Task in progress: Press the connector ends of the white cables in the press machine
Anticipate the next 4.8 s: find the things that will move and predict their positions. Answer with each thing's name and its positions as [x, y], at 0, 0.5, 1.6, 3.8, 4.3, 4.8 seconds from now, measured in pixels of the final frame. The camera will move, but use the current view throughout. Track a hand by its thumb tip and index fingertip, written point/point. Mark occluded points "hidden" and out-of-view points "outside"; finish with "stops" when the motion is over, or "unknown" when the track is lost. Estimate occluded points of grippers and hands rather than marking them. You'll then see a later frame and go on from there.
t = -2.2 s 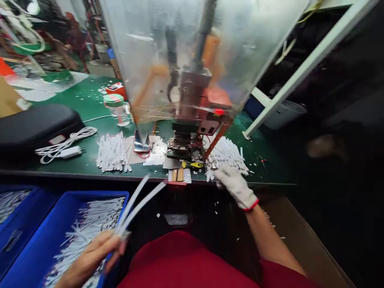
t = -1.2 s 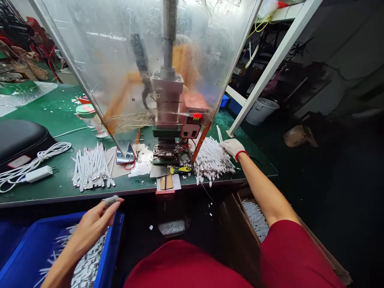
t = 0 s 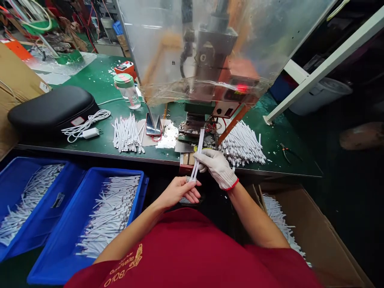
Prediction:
pair of white cables: [198, 154] [188, 151] [189, 154] hidden hidden hidden
left hand: [198, 181]/[200, 186] [192, 169]/[194, 178] [192, 165]/[196, 178] unknown
right hand: [196, 154]/[198, 161] [187, 144]/[187, 150] [188, 134]/[187, 138] [248, 140]/[248, 139] [252, 133]/[252, 135] [260, 125]/[260, 130]

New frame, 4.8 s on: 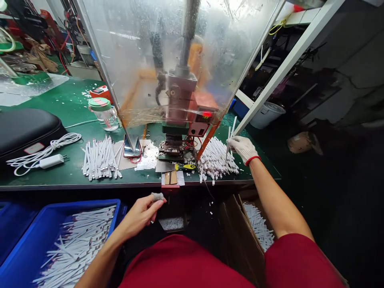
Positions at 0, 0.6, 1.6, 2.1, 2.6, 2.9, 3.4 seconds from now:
pair of white cables: [230, 139] [197, 168] [181, 173] [170, 171] stops
left hand: [164, 199]/[166, 201] [191, 194]/[192, 199] [179, 199]/[179, 204] [174, 190]/[176, 196] [174, 187]/[177, 200] [174, 188]/[177, 200] [174, 184]/[180, 196]
right hand: [227, 141]/[228, 145] [194, 170]/[195, 174] [182, 180]/[183, 189] [167, 169]/[169, 176] [168, 168]/[168, 175] [168, 168]/[167, 174] [167, 161]/[166, 164]

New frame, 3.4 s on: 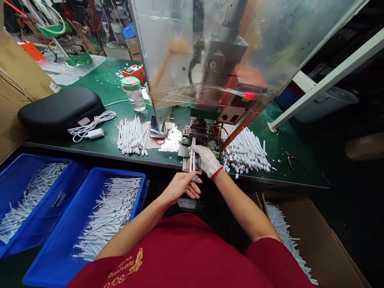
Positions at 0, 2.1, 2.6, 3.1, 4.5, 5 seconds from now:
pair of white cables: [193, 157] [125, 150] hidden hidden hidden hidden
pair of white cables: hidden hidden hidden [265, 139] [204, 160] [192, 157]
left hand: [197, 170]/[201, 182] [127, 167]/[128, 174] [137, 159]/[127, 166] [154, 173]/[148, 180] [202, 186]/[203, 191] [197, 176]/[198, 182]
right hand: [191, 146]/[190, 149] [240, 170]/[239, 170] [258, 147]/[260, 148] [264, 146]/[262, 148] [200, 165]/[199, 173] [191, 155]/[188, 160]

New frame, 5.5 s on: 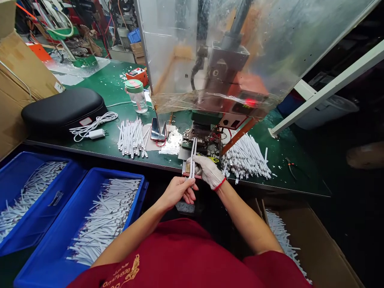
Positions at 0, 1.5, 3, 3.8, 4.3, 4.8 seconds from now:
pair of white cables: hidden hidden hidden [263, 143] [224, 170] [212, 171]
right hand: [192, 156]/[188, 161] [190, 143]/[189, 146] [223, 182]/[226, 187] [256, 144]/[261, 146] [221, 173]/[222, 180] [210, 164]/[211, 168]

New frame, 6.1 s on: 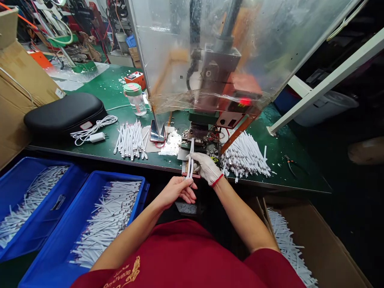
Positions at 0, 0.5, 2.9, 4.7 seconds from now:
pair of white cables: [191, 160] [191, 161] [172, 204] hidden
yellow and black hand tool: [207, 159] [207, 159] [207, 159] [237, 148]
left hand: [194, 179]/[196, 188] [195, 178]/[196, 189] [162, 227]/[160, 244] unknown
right hand: [189, 154]/[189, 158] [190, 152]/[190, 157] [269, 137]/[262, 146] [238, 151]/[236, 143]

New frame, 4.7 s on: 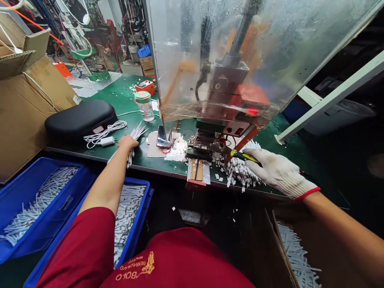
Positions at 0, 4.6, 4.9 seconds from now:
yellow and black hand tool: [245, 157] [219, 171] [219, 171]
pair of white cables: hidden [290, 147] [257, 171]
right hand: [246, 160]/[244, 152] [286, 147]/[285, 154] [263, 159]/[255, 164]

